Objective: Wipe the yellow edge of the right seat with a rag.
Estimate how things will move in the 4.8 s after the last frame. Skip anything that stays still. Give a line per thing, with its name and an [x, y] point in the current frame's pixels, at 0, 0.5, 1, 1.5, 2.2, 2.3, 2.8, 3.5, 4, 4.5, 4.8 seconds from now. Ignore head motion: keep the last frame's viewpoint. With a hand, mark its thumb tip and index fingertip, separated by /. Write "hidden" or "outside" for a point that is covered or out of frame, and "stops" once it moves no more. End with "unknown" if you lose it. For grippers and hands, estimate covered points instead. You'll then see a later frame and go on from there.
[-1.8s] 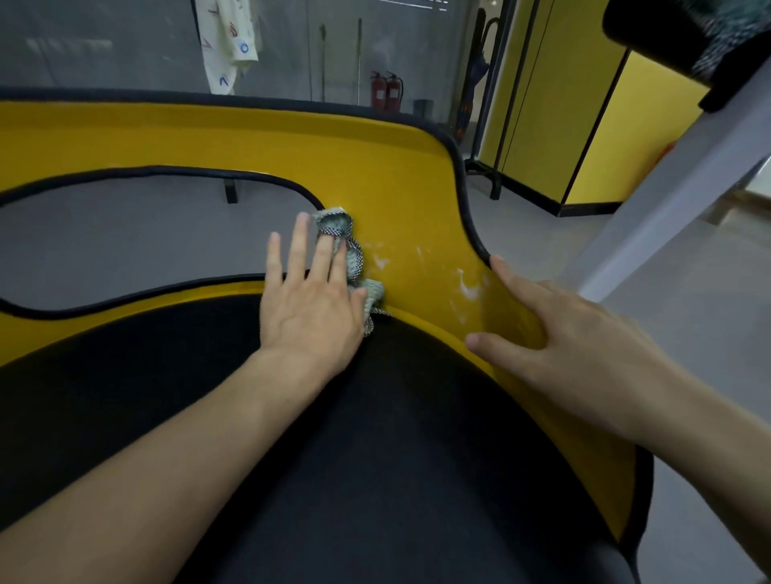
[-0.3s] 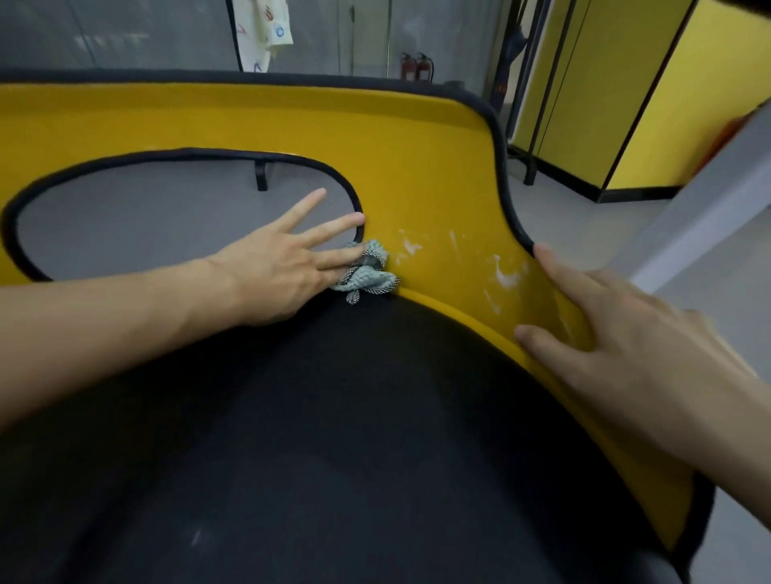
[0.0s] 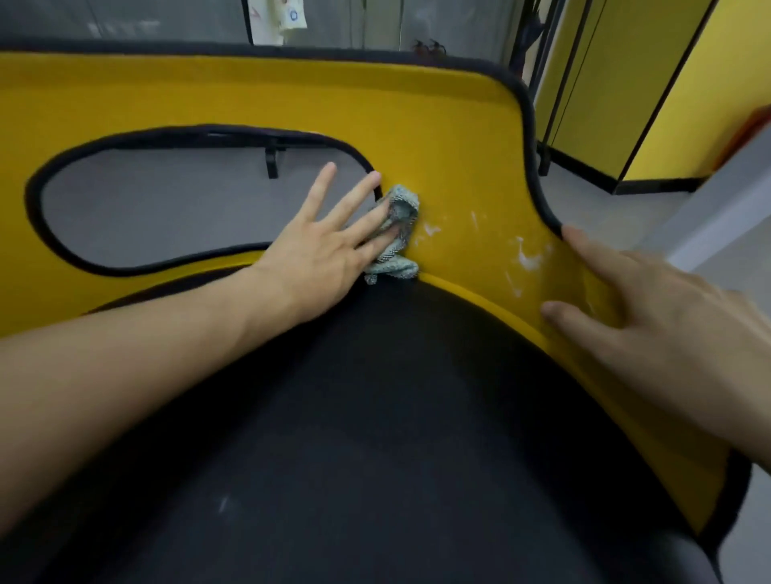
green rag with checkered trim: [395, 235] [427, 214] [399, 251] [407, 249] [402, 222] [395, 231] [390, 221] [422, 237] [441, 252] [433, 238] [420, 220]
left hand: [364, 260]/[403, 220] [397, 258]/[437, 191] [481, 282]/[432, 238] [492, 272]/[436, 239] [474, 241]/[434, 184] [479, 254]/[429, 211] [412, 255]/[411, 208] [434, 240]/[410, 250] [442, 231]/[440, 242] [486, 286]/[447, 234] [479, 286]/[453, 206]

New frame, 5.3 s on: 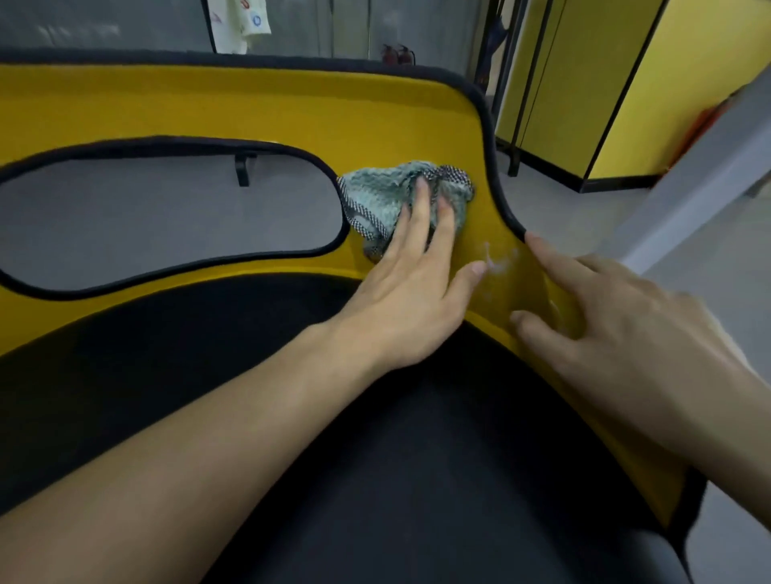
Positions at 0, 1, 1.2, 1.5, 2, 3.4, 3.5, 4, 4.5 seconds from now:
green rag with checkered trim: [401, 202] [355, 157] [388, 248] [395, 222] [414, 258] [420, 270] [429, 255] [445, 250] [445, 251]
left hand: [480, 258]/[445, 195] [446, 222]/[409, 147] [456, 319]/[434, 251] [467, 300]/[461, 236] [495, 337]/[474, 271] [504, 355]/[477, 282] [523, 333]/[485, 242] [561, 331]/[494, 228] [567, 333]/[497, 225]
right hand: [514, 308]/[528, 213] [511, 310]/[525, 217] [509, 311]/[526, 215] [514, 309]/[530, 217] [517, 305]/[530, 213] [552, 344]/[568, 238] [551, 348]/[568, 239] [554, 348]/[568, 241] [552, 336]/[576, 235]

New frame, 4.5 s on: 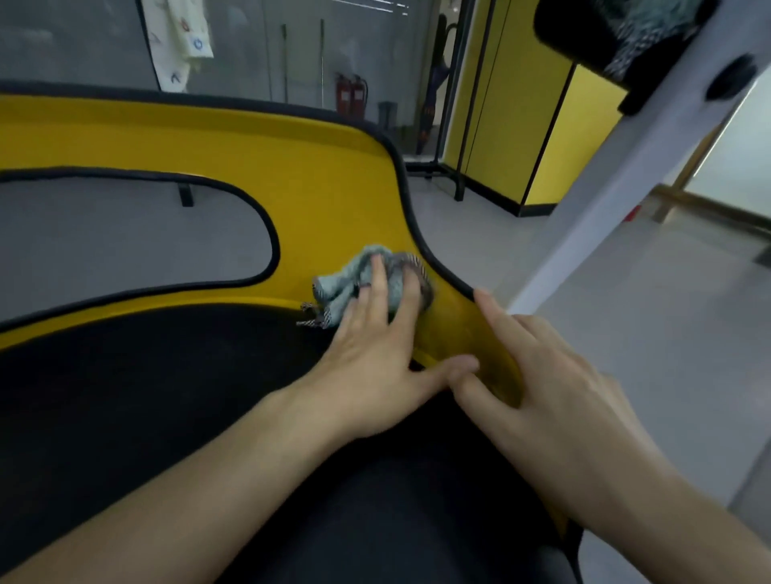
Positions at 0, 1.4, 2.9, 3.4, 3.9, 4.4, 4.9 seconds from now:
green rag with checkered trim: [366, 281] [374, 309] [398, 293] [410, 296] [413, 303] [420, 329] [415, 335]
left hand: [476, 356]/[416, 256] [446, 364]/[434, 299] [474, 361]/[457, 277] [467, 378]/[464, 287] [467, 388]/[468, 300] [489, 411]/[474, 319] [498, 420]/[475, 333]
right hand: [454, 362]/[474, 268] [467, 375]/[466, 275] [485, 345]/[453, 284] unknown

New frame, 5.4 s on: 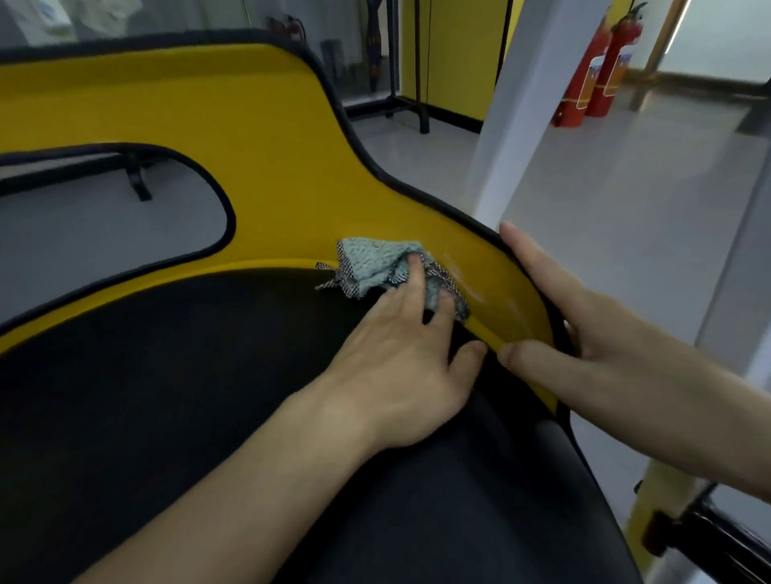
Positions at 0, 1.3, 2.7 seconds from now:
green rag with checkered trim: [392, 271] [371, 263] [454, 267]
left hand: [478, 332]/[449, 273] [437, 302]/[408, 232] [495, 351]/[511, 224]
right hand: [493, 345]/[501, 196] [506, 346]/[500, 204] [523, 359]/[507, 205]

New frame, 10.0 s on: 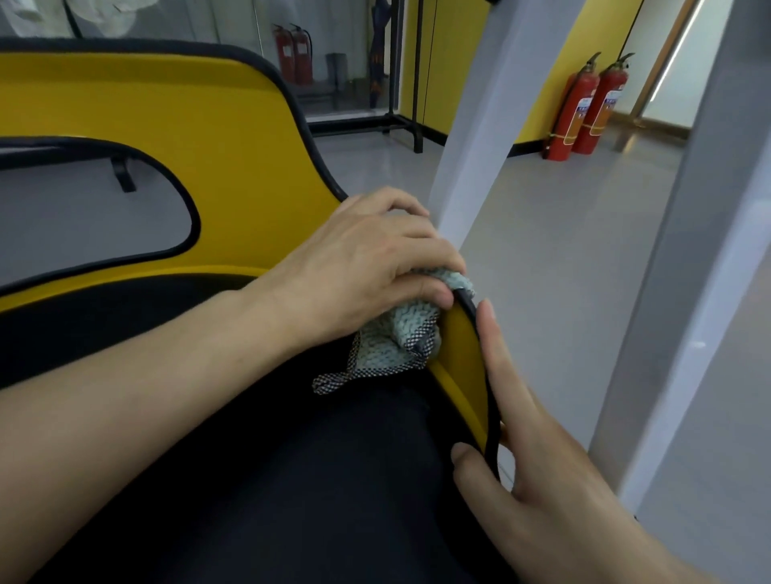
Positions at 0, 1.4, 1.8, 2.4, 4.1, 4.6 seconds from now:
green rag with checkered trim: [400, 328] [395, 283] [335, 275] hidden hidden hidden
left hand: [458, 292]/[457, 272] [405, 253]/[436, 234] [360, 220]/[382, 210] unknown
right hand: [450, 454]/[489, 302] [406, 394]/[474, 255] [391, 323]/[430, 198] unknown

